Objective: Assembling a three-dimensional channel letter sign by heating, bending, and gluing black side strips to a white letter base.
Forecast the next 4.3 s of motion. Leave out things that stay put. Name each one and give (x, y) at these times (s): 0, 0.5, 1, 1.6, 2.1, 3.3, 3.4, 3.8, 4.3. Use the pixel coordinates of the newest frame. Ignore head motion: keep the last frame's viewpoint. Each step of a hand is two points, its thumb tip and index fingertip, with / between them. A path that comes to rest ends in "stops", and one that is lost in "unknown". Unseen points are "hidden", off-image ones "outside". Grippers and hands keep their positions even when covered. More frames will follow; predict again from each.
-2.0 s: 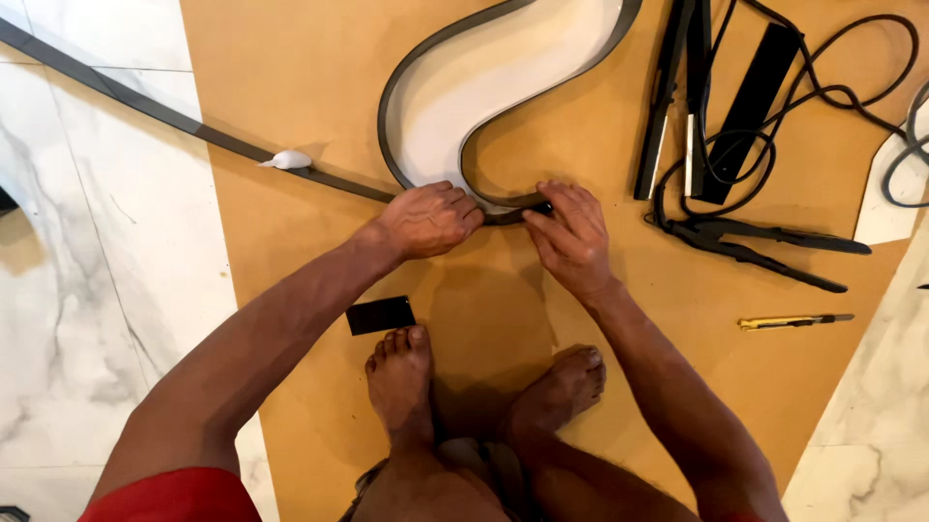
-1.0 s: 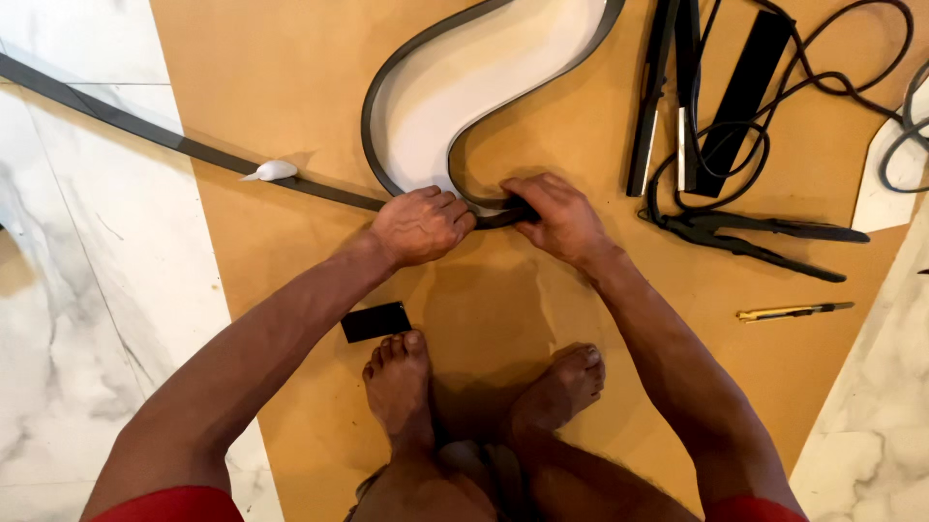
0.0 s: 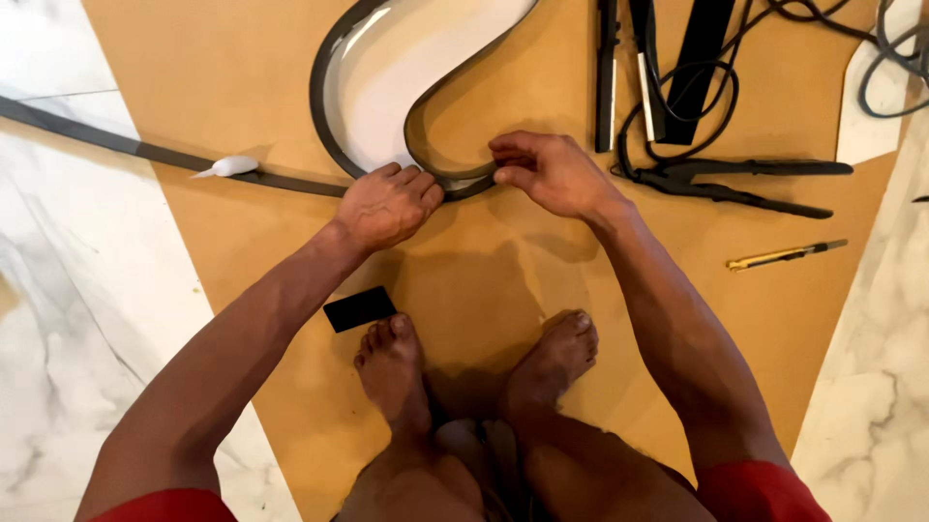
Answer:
right hand: (499, 175)/(488, 148) (506, 174)/(496, 151) (507, 171)/(492, 161) (498, 168)/(490, 163) (497, 161)/(489, 161) (498, 160)/(491, 161) (499, 161)/(490, 160) (498, 162)/(487, 159) (457, 197)/(452, 168)

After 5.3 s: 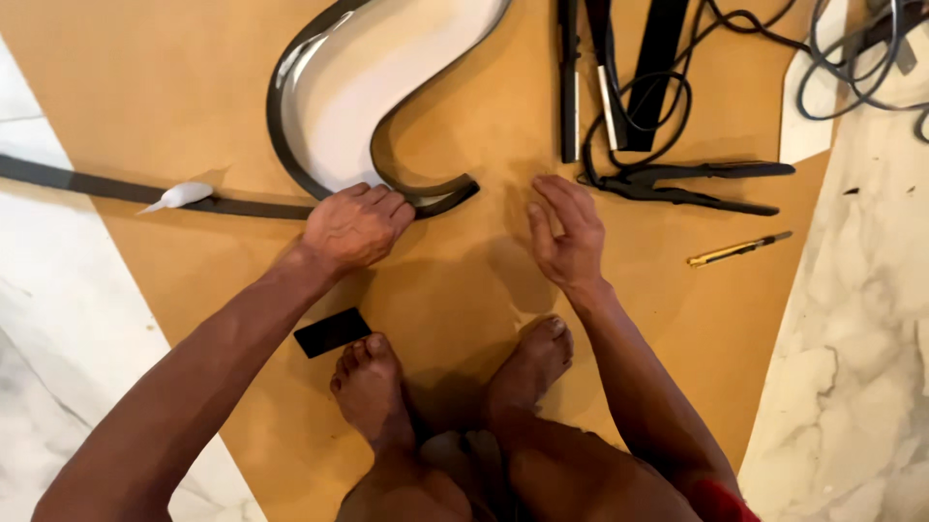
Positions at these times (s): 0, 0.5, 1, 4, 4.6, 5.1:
long black side strip: (206, 204) (214, 204) (218, 201) hidden (215, 92) (201, 134)
yellow and black utility knife: hidden hidden hidden hidden (522, 206) (514, 168)
left hand: (401, 219)/(394, 219) (400, 215)/(391, 219) (402, 216)/(392, 220) (354, 193)/(364, 184) (433, 173)/(421, 174) (432, 176)/(430, 175)
right hand: (531, 204)/(535, 183) (514, 206)/(510, 197) (505, 213)/(498, 202) (785, 180)/(779, 154) (514, 204)/(516, 204) (480, 164)/(494, 162)

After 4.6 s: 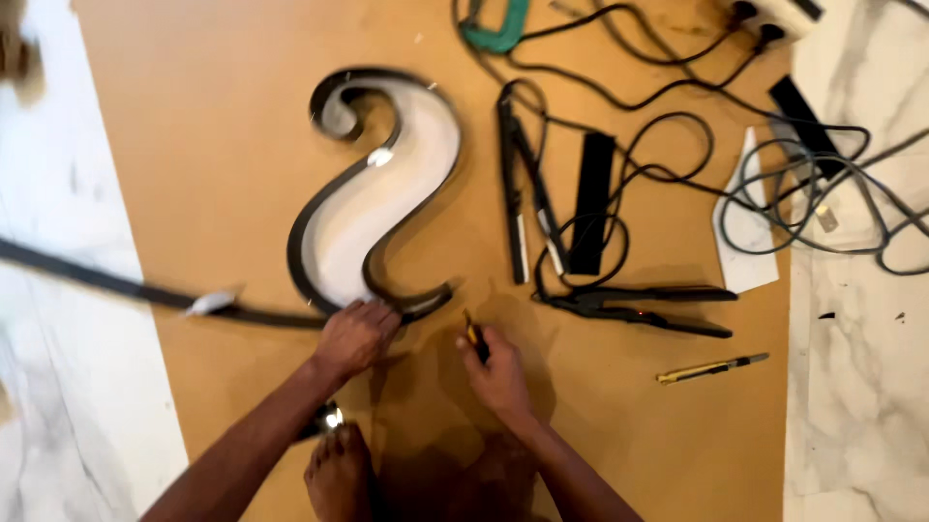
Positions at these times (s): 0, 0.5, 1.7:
long black side strip: (221, 310) (221, 335) (221, 359)
yellow and black utility knife: (475, 339) (464, 307) (427, 330)
right hand: (464, 340)/(470, 338) (435, 309)/(448, 304) (415, 330)/(408, 311)

